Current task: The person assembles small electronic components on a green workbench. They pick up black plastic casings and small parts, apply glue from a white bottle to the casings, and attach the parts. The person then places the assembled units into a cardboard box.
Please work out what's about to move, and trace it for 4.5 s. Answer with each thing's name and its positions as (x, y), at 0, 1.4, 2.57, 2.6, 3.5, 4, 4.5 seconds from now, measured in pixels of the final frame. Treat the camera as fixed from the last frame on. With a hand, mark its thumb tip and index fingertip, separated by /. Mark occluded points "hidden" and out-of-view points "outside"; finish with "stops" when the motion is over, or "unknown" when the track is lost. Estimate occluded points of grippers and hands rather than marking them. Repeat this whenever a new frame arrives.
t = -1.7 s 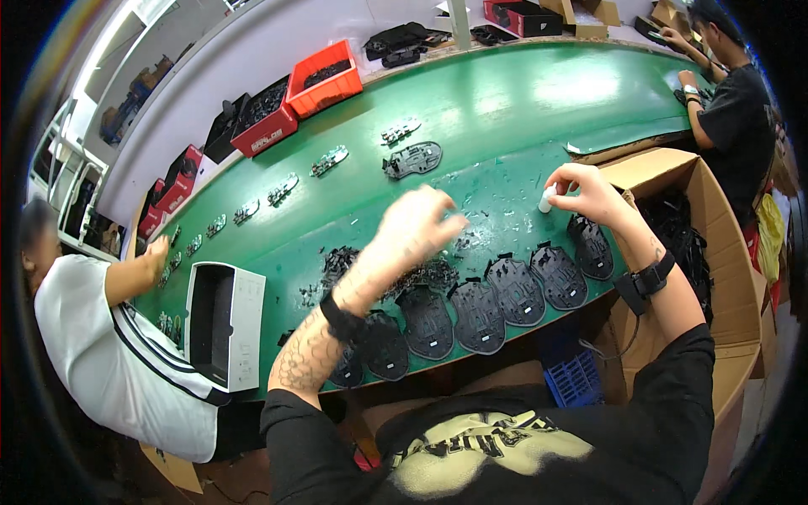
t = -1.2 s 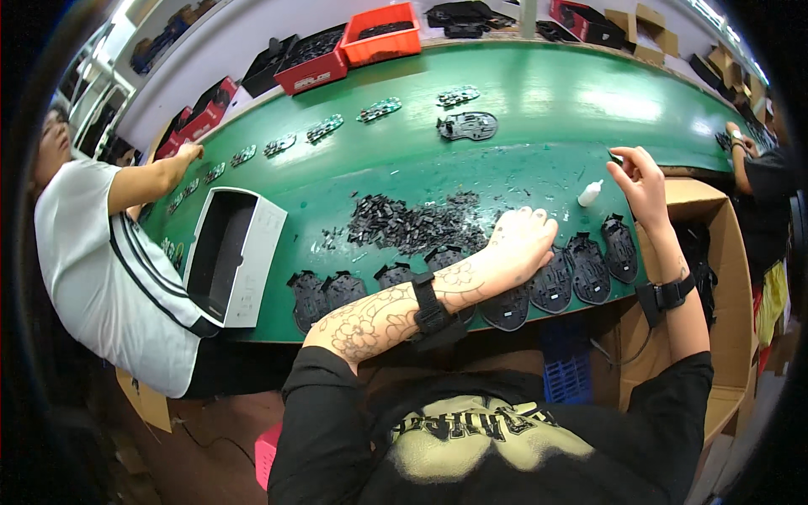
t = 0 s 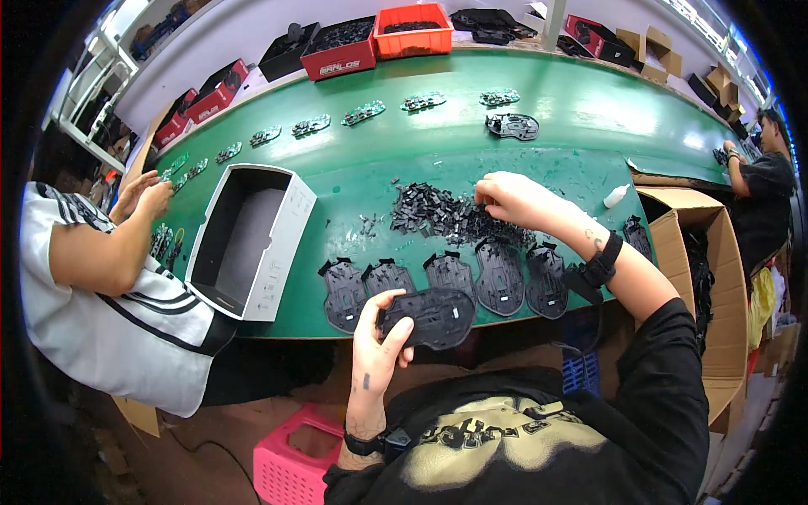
black plastic mouse casing: (429, 318) (478, 200) (506, 117) stops
black plastic mouse casing: (545, 280) (545, 280) (545, 280) (545, 280) (470, 192) (456, 170) (394, 148)
left hand: (411, 320)/(402, 295) (435, 200)/(430, 187) (513, 253)/(513, 226) (526, 272)/(528, 241) (447, 183)/(430, 164) (433, 161)/(419, 143) (373, 146)/(354, 147)
right hand: (488, 206)/(483, 202) (469, 179)/(459, 171) (506, 151)/(502, 152) (507, 147)/(502, 149) (474, 186)/(465, 170) (474, 163)/(473, 153) (460, 202)/(455, 196)

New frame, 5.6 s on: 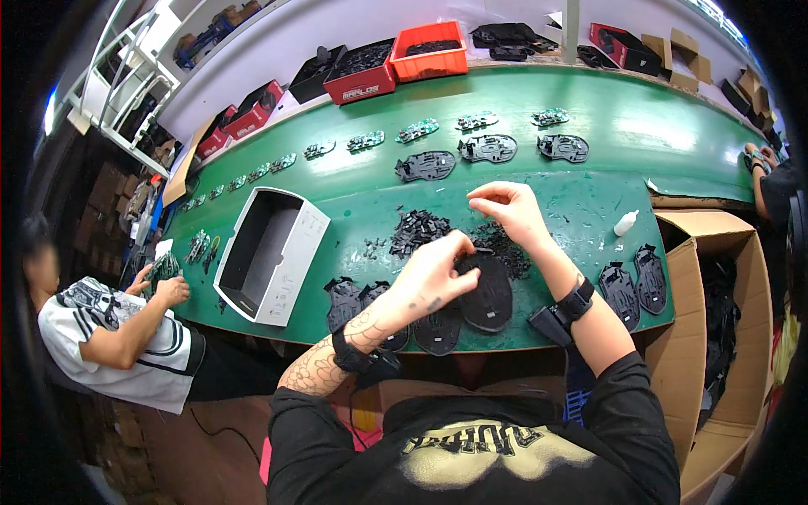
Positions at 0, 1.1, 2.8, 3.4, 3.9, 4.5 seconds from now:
black plastic mouse casing: (485, 293) (462, 211) (388, 159) stops
black plastic mouse casing: (437, 326) (437, 326) (441, 315) (437, 258) (455, 244) (460, 226)
left hand: (476, 276)/(468, 254) (449, 218)/(440, 186) (439, 300)/(438, 276) (419, 254)/(414, 237) (444, 240)/(435, 222) (439, 213)/(428, 191)
right hand: (472, 204)/(470, 195) (473, 204)/(472, 183) (485, 224)/(483, 218) (482, 236)/(479, 229) (465, 223)/(466, 217) (466, 213)/(464, 191)

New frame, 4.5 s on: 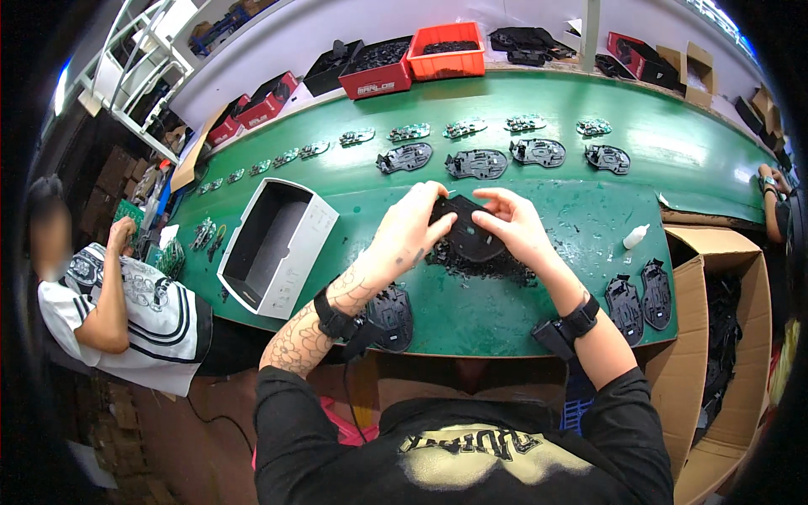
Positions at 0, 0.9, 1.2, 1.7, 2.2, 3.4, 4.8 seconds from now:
white open box: (276, 247) (276, 247) (276, 247) (276, 247) (276, 247) (264, 246) (338, 44)
black plastic mouse casing: (470, 229) (367, 159) stops
black plastic mouse casing: (390, 318) (390, 318) (390, 318) (392, 303) (431, 243) (322, 161) (327, 167)
left hand: (450, 214)/(440, 190) (348, 162)/(345, 160) (375, 188)/(371, 170) (388, 288)/(385, 268) (423, 238)/(407, 225) (309, 161)/(301, 158) (323, 220)/(325, 196)
right hand: (477, 215)/(476, 193) (477, 237)/(475, 232) (478, 234)/(482, 229) (477, 222)/(468, 215) (458, 234)/(455, 231) (470, 215)/(472, 198) (464, 213)/(462, 203)

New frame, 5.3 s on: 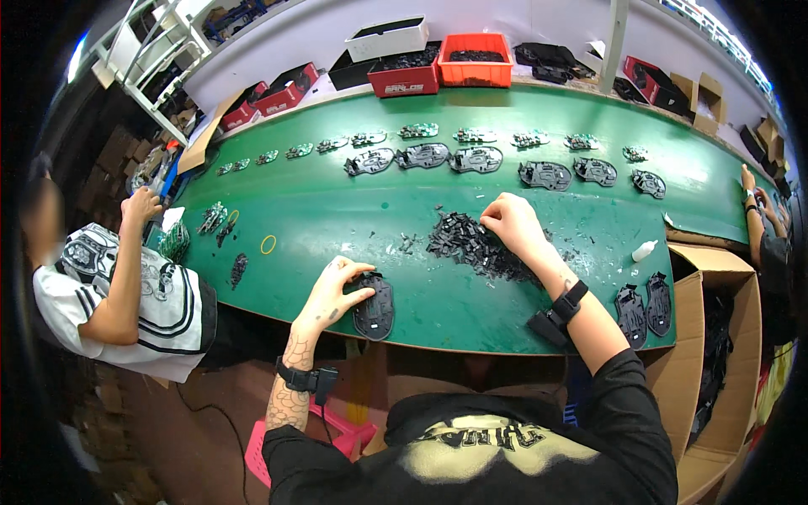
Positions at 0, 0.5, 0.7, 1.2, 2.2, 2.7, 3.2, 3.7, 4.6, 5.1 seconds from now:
black plastic mouse casing: (372, 306) (376, 274) (410, 254) (451, 236) (331, 166) stops
black plastic mouse casing: (630, 316) (630, 316) (630, 316) (630, 316) (630, 316) (630, 316) (618, 310) (505, 278) (413, 184) (418, 193)
left hand: (371, 294)/(370, 270) (368, 259)/(362, 244) (401, 238)/(395, 222) (448, 224)/(441, 202) (319, 167)/(309, 170) (327, 163)/(315, 167) (310, 157)/(309, 150) (457, 285)/(485, 248) (382, 187)/(395, 169) (387, 196)/(401, 173)
right hand: (485, 222)/(488, 220) (478, 229)/(480, 224) (485, 215)/(486, 213) (468, 233)/(466, 209) (482, 206)/(482, 191) (524, 228)/(524, 212) (608, 307)/(621, 299) (492, 291)/(493, 275) (471, 240)/(472, 234) (460, 229)/(460, 224)

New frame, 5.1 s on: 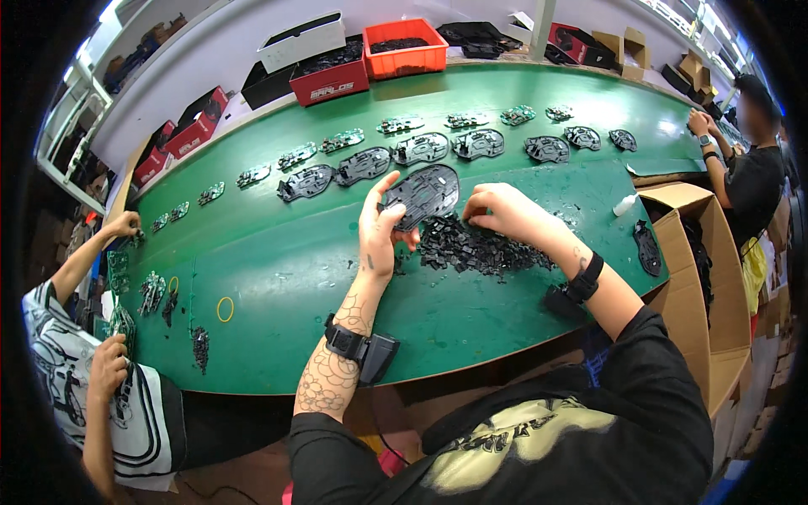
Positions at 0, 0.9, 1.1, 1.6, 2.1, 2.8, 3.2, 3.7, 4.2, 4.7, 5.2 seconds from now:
black plastic mouse casing: (423, 196) (439, 241) (435, 241) (428, 237) (423, 235) (408, 232) (274, 192) (257, 204) (269, 198) stops
black plastic mouse casing: (646, 247) (646, 247) (646, 247) (646, 247) (646, 247) (646, 247) (646, 247) (633, 251) (558, 234) (374, 222) (373, 220)
left hand: (397, 206)/(397, 176) (417, 244)/(432, 207) (409, 237)/(427, 206) (397, 229)/(413, 206) (391, 228)/(407, 206) (370, 225)/(387, 199) (248, 204)/(251, 189) (232, 204)/(233, 204) (266, 197)/(258, 186) (344, 229)/(341, 201) (341, 231)/(337, 203)
right hand: (474, 224)/(471, 218) (447, 220)/(453, 216) (447, 223)/(449, 221) (433, 220)/(435, 218) (427, 223)/(427, 217) (431, 207)/(424, 187) (632, 223)/(633, 212) (623, 255)/(643, 234) (547, 247)/(572, 201) (415, 210)/(411, 190) (412, 200)/(403, 193)

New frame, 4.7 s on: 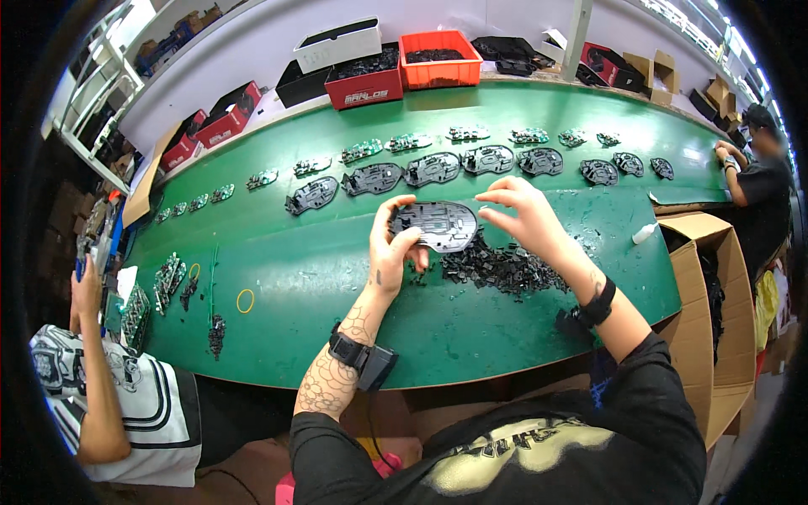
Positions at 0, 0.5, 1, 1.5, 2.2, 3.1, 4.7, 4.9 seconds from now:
black plastic mouse casing: (436, 226) (426, 224) (432, 235) (425, 232) (250, 201) hidden (279, 210) (279, 210)
left hand: (416, 229)/(411, 200) (410, 231)/(406, 202) (422, 239)/(419, 207) (415, 233)/(407, 194) (238, 208)/(220, 204) (282, 254)/(270, 243) (263, 273)/(254, 264) (265, 274)/(257, 265)
right hand: (486, 217)/(483, 198) (482, 208)/(473, 200) (445, 217)/(446, 213) (439, 209)/(432, 196) (724, 327)/(723, 315) (712, 358)/(720, 358) (696, 391)/(700, 368) (689, 396)/(692, 377)

